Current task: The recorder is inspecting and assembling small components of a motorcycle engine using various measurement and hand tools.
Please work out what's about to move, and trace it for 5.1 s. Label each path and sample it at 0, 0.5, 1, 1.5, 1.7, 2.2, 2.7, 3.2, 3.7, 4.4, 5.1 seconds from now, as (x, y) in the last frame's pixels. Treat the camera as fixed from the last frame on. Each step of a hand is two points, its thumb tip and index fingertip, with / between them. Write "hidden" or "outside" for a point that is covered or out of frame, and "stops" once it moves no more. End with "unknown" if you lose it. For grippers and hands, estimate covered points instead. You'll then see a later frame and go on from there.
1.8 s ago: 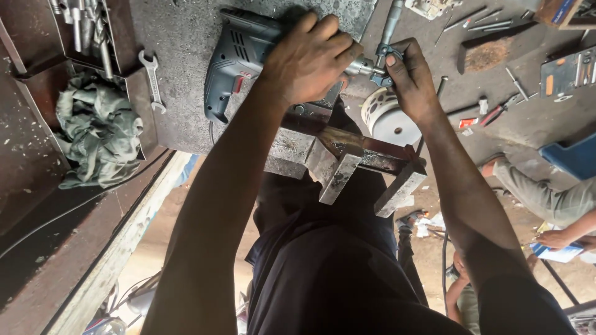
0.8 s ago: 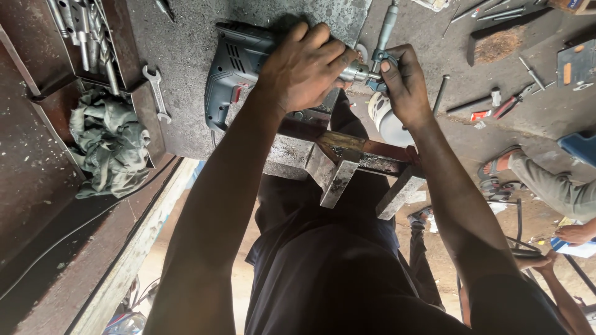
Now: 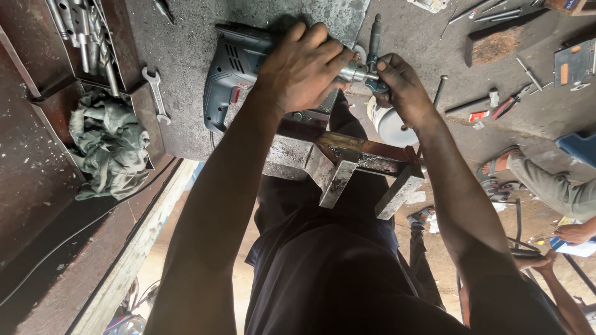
blue electric drill: (251, 61) (251, 58) (250, 58) (251, 59) (252, 60) (249, 58) (252, 57) (262, 73) (284, 97) stops
micrometer with blue frame: (372, 60) (376, 54) (391, 54) (378, 60) (376, 62) (382, 60) (368, 74) (409, 89) (393, 157) (382, 230) (386, 241)
small steel pin: hidden hidden hidden hidden hidden hidden hidden hidden (358, 203) (369, 269) (373, 306)
left hand: (334, 87)/(344, 48) (338, 89)/(346, 49) (337, 89)/(343, 50) (337, 89)/(344, 51) (339, 89)/(344, 52) (340, 89)/(344, 51) (340, 89)/(344, 50) (331, 63)/(353, 48) (343, 192)/(332, 176) (358, 267)/(358, 259) (369, 310)/(362, 298)
right hand: (380, 64)/(378, 70) (382, 63)/(381, 62) (396, 65)/(393, 65) (386, 66)/(383, 70) (386, 67)/(384, 73) (383, 70)/(388, 65) (374, 84)/(372, 84) (412, 101)/(411, 98) (398, 179)/(401, 162) (387, 252)/(402, 231) (401, 263)/(401, 242)

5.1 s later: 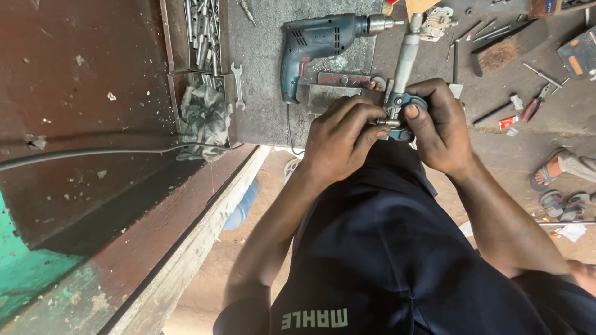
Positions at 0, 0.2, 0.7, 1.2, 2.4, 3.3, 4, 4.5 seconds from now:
blue electric drill: (319, 38) (319, 38) (319, 38) (319, 38) (294, 24) (295, 22) (295, 20) (290, 23)
micrometer with blue frame: (398, 92) (392, 98) (395, 103) (417, 44) (386, 3) (389, 2) (396, 13) outside
left hand: (386, 129)/(379, 113) (386, 134)/(377, 123) (383, 124)/(378, 123) (339, 88)/(343, 80) (364, 35)/(360, 5) (369, 34)/(362, 6) (370, 32)/(361, 5) (359, 17)/(360, 2)
right hand: (411, 106)/(410, 98) (403, 115)/(406, 103) (399, 122)/(411, 104) (426, 54)/(426, 54) (388, 11)/(395, 9) (391, 7)/(395, 3) (396, 22)/(398, 22) outside

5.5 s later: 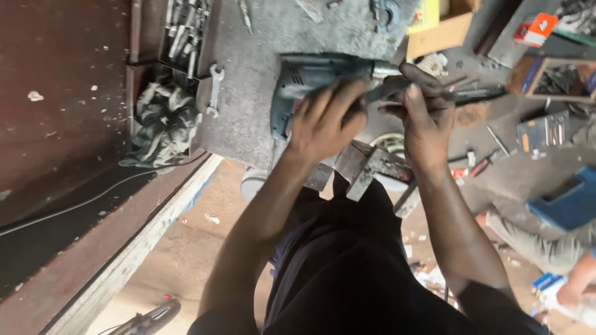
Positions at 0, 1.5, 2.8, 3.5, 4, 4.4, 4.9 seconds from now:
blue electric drill: (317, 76) (317, 76) (317, 76) (307, 68) (305, 71) stops
strip of emery cloth: (386, 89) (396, 154) (422, 71) (398, 84) stops
left hand: (363, 101)/(351, 107) (394, 138)/(399, 120) (287, 90)/(252, 72) (281, 91)/(258, 61) stops
right hand: (412, 89)/(407, 71) (405, 132)/(422, 128) (417, 75)/(421, 63) (390, 86)/(393, 75) (391, 86)/(392, 79) (393, 84)/(394, 78) (400, 83)/(397, 77)

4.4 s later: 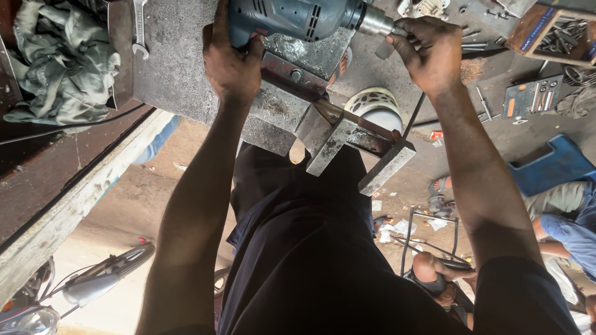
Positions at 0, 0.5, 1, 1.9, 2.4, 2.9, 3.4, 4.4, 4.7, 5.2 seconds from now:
strip of emery cloth: (395, 37) (397, 37) (393, 37) (393, 37) (394, 37) (393, 36) (395, 37) (394, 39) (392, 41) (413, 53)
left hand: (254, 41)/outside (254, 45)/(224, 1) (254, 47)/(224, 5) (254, 47)/(225, 6) stops
right hand: (393, 36)/(395, 27) (401, 34)/(398, 27) (397, 34)/(396, 26) (399, 35)/(399, 27) (401, 33)/(397, 28) (400, 35)/(396, 28) (399, 31)/(396, 28) (401, 35)/(397, 27) (398, 35)/(397, 28) (414, 49)/(426, 36)

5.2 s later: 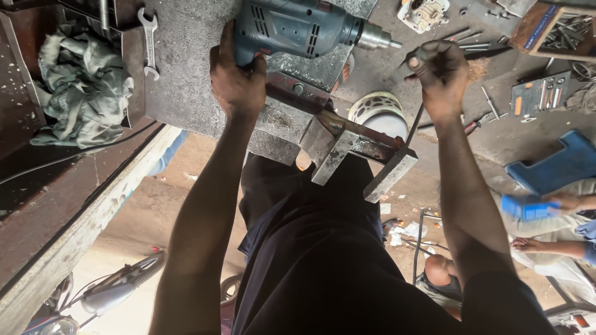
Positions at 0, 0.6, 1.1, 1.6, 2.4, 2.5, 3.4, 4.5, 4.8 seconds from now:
strip of emery cloth: (410, 63) (395, 60) (395, 62) (396, 63) (392, 63) (392, 64) (400, 74) (390, 64) (389, 65)
right hand: (412, 60)/(423, 47) (399, 50)/(403, 39) (401, 51)/(403, 43) (405, 51)/(405, 45) (397, 53)/(397, 47) (399, 53)/(397, 47) (407, 65)/(399, 64) (399, 54)/(403, 51) (397, 55)/(402, 51)

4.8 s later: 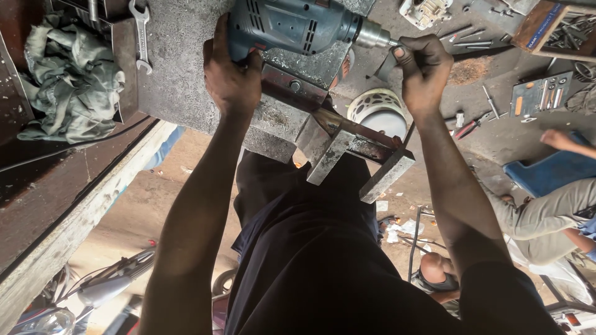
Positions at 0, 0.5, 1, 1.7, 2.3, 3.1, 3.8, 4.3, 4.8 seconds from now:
strip of emery cloth: (390, 59) (389, 63) (392, 61) (398, 57) (394, 62) (420, 70) (445, 63) (451, 65) (443, 65)
right hand: (399, 49)/(403, 44) (397, 52)/(400, 49) (398, 53)/(401, 51) (405, 59)/(409, 48) (399, 52)/(402, 45) (427, 64)/(419, 60) (444, 66)/(449, 57) (448, 68)/(439, 58) (444, 67)/(433, 57)

